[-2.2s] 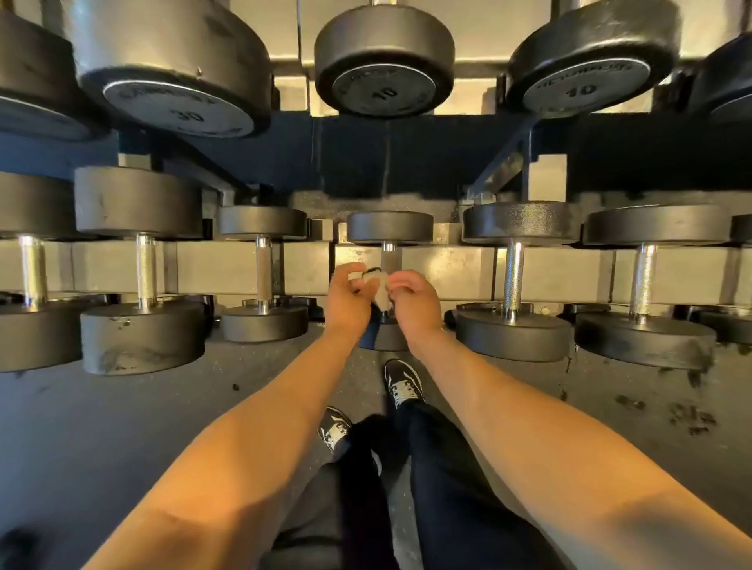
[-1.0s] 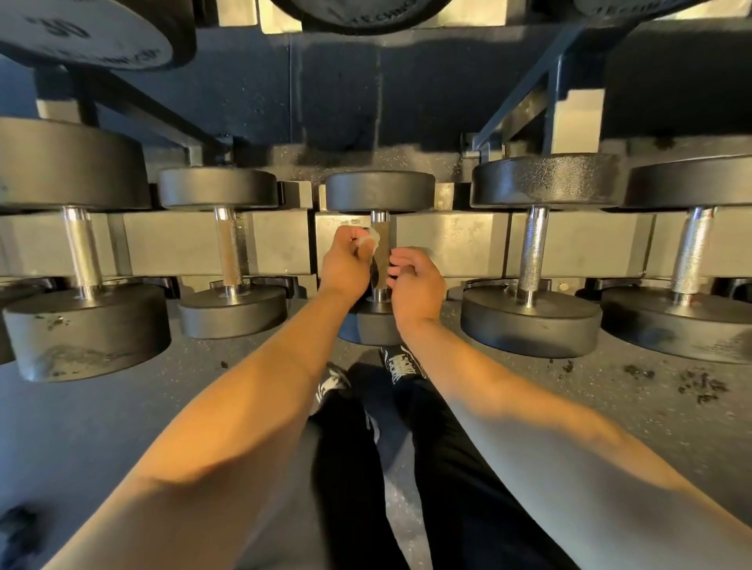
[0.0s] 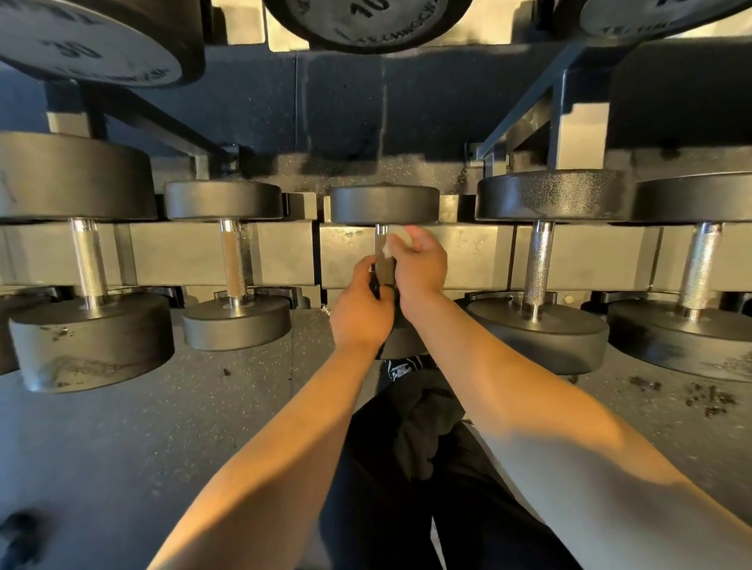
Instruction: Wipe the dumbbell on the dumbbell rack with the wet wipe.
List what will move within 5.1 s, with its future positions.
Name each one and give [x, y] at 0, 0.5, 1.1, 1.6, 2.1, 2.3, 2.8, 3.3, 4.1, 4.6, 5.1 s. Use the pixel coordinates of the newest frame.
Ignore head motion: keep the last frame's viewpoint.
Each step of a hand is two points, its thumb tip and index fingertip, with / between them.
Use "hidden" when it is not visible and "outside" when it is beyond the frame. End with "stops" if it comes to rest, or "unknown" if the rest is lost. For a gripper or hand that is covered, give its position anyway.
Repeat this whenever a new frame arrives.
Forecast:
white wet wipe: [390, 247] hidden hidden [390, 296] [388, 254] [384, 287] [384, 300] [397, 283] [395, 249] [350, 240] hidden
left hand: [384, 283]/[375, 255] [361, 287]/[369, 256] [357, 288]/[370, 260] [341, 302]/[355, 282] [351, 304]/[354, 274] [348, 302]/[350, 276] [353, 304]/[363, 278] [357, 302]/[366, 268] [381, 273]/[388, 241] [356, 240]/[363, 236] [373, 264]/[392, 257]
right hand: [391, 235]/[400, 226] [395, 268]/[378, 270] [393, 294]/[386, 296] [367, 304]/[393, 303] [381, 260]/[390, 257] [375, 293]/[373, 285] [390, 303]/[384, 302] [407, 286]/[393, 281] [391, 259]/[382, 250] [405, 258]/[396, 245] [411, 266]/[394, 251]

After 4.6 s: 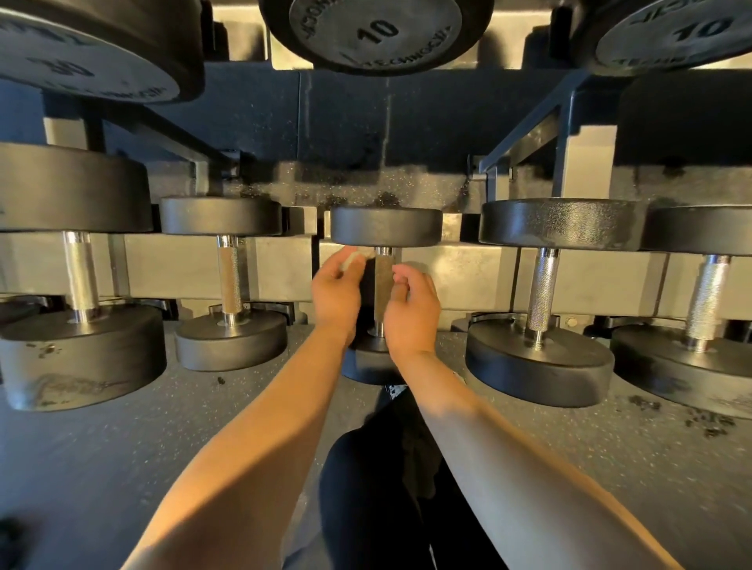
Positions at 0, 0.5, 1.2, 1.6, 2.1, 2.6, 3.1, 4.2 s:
white wet wipe: [350, 260] hidden hidden [386, 316] [337, 263] outside outside outside
left hand: [356, 260]/[364, 256] [373, 283]/[393, 277] [354, 318]/[365, 323] [367, 319]/[382, 311] [333, 267]/[350, 278] [27, 58]/outside outside outside
right hand: [407, 280]/[398, 266] [412, 287]/[395, 272] [411, 330]/[394, 309] [401, 321]/[388, 298] [341, 269]/[332, 237] outside outside outside

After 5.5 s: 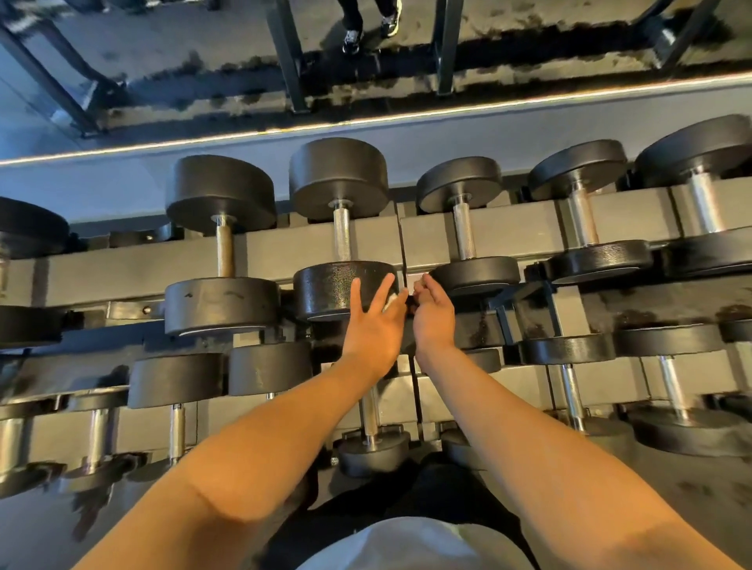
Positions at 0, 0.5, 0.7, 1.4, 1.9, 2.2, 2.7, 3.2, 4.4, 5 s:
white wet wipe: [408, 290] [397, 266] [381, 255] [334, 220] [333, 246] [337, 235] [346, 216] [336, 221] hidden hidden
left hand: [393, 334]/[405, 300] [391, 279]/[392, 253] [354, 244]/[349, 253] [339, 220]/[333, 217] [333, 250]/[334, 243] [341, 266]/[340, 259] [343, 229]/[346, 205] [320, 234]/[327, 219] [320, 229]/[337, 221] [322, 229]/[338, 219]
right hand: [421, 292]/[423, 276] [402, 268]/[400, 255] [384, 250]/[379, 242] [364, 232]/[357, 224] [365, 233]/[357, 227] [366, 233]/[357, 229] [342, 222]/[336, 206] [347, 222]/[341, 217] [348, 249]/[348, 253] [349, 255]/[352, 254]

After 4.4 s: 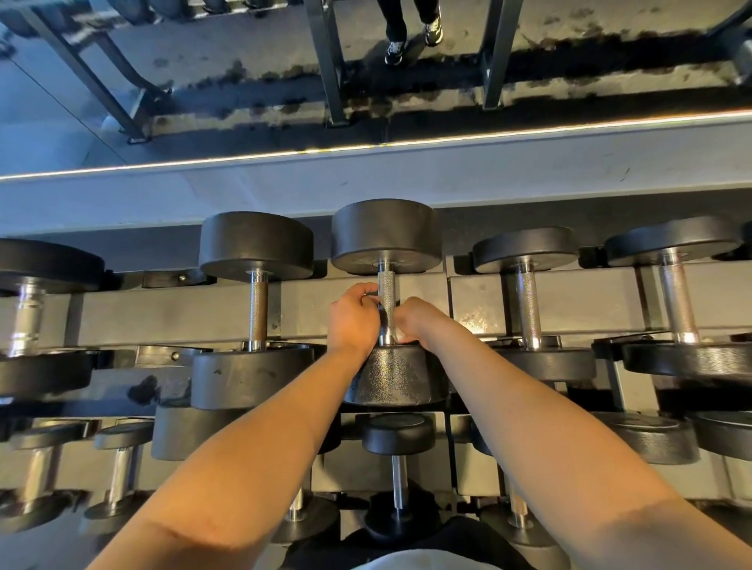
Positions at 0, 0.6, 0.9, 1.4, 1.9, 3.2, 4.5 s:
white wet wipe: hidden hidden hidden hidden [400, 274] hidden [388, 312]
left hand: [364, 300]/[382, 289] [366, 301]/[384, 288] [366, 304]/[384, 291] [363, 303]/[381, 289] [361, 301]/[377, 286] [382, 284]/[394, 296] [377, 322]/[379, 321]
right hand: [392, 318]/[391, 318] [393, 327]/[395, 321] [390, 339]/[384, 336] [368, 345]/[392, 328] [390, 277]/[403, 274] [395, 302]/[385, 300] [410, 304]/[397, 294]

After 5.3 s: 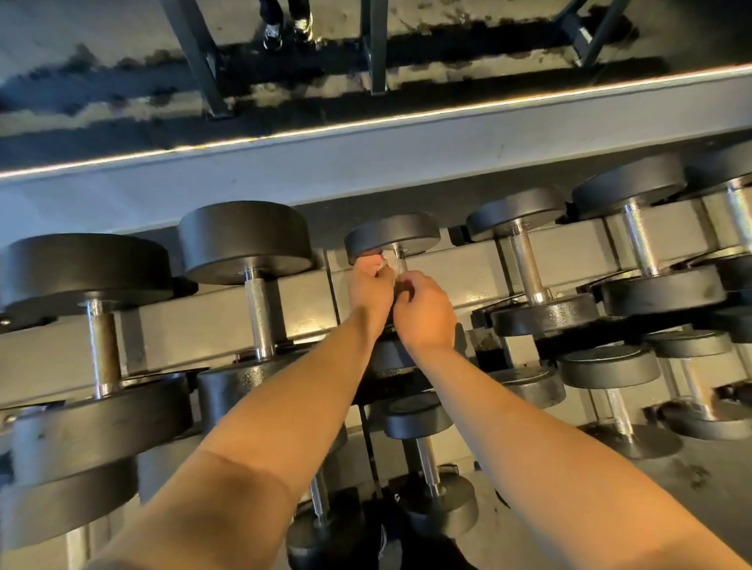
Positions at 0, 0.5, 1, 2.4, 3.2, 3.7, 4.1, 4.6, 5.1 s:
white wet wipe: [387, 261] [401, 304] [388, 292] [383, 280] [333, 430] [282, 491] [283, 436] [285, 380] [223, 419]
left hand: [384, 273]/[390, 276] [390, 306]/[391, 300] [385, 297]/[391, 306] [383, 278]/[385, 293] [335, 426]/[343, 414] [261, 480]/[285, 483] [237, 432]/[224, 393] [212, 446]/[212, 404] [204, 441]/[208, 400]
right hand: [406, 290]/[398, 282] [433, 308]/[422, 313] [430, 305]/[413, 303] [432, 301]/[415, 300] [354, 439]/[345, 412] [279, 490]/[270, 474] unknown

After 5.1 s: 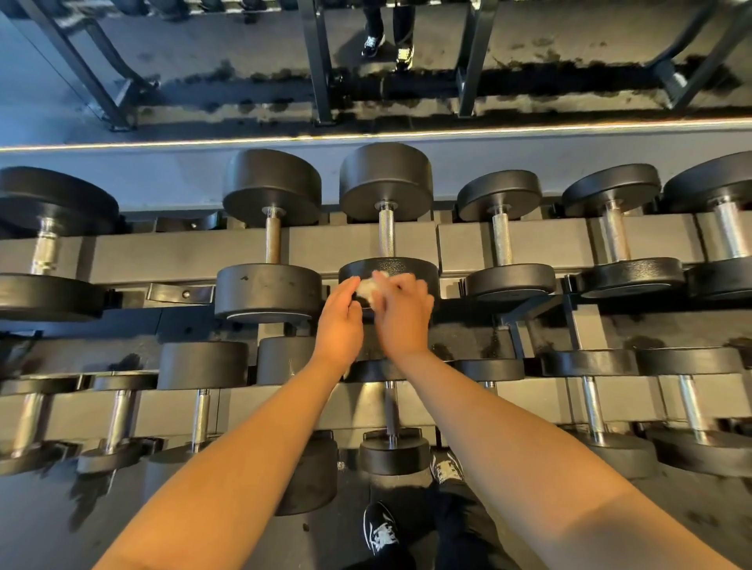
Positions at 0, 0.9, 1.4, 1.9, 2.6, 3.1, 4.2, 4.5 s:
white wet wipe: [368, 289] [408, 255] [364, 279] [391, 285] [425, 294] [402, 366] [434, 300] [425, 302]
left hand: [351, 302]/[355, 278] [352, 303]/[356, 278] [361, 279]/[354, 258] [342, 277]/[340, 267] [417, 332]/[442, 315] [405, 374]/[400, 335] [393, 318]/[395, 312] [390, 314]/[390, 311]
right hand: [380, 294]/[376, 271] [416, 260]/[416, 253] [371, 290]/[368, 261] [425, 297]/[424, 300] [453, 321]/[444, 318] [406, 375]/[399, 369] [432, 307]/[442, 290] [420, 311]/[415, 305]

